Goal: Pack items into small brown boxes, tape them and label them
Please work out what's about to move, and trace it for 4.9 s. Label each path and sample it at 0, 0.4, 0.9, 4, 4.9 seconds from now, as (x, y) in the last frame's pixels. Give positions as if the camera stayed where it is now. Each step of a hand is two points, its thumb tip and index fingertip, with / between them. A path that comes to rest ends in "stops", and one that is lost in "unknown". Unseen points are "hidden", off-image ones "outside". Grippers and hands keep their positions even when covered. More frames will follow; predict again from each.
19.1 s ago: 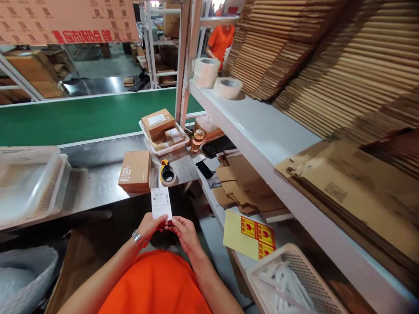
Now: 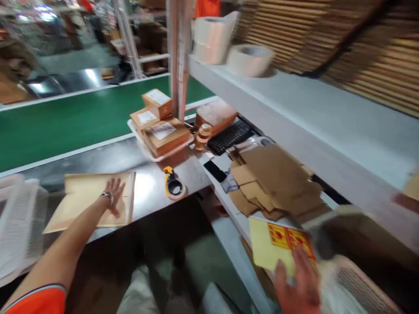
tan padded envelope: (92, 201) (92, 201) (91, 202) (114, 194) (114, 194)
white shipping label: outside outside outside (170, 263) (204, 265)
left hand: (130, 206)/(129, 186) (122, 216)/(128, 185) (121, 218)/(129, 185) (164, 248)/(170, 225) (214, 278)/(206, 274)
right hand: (273, 260)/(285, 245) (142, 209)/(137, 195) (131, 201)/(127, 193) (173, 259)/(174, 261) (222, 288)/(215, 281)

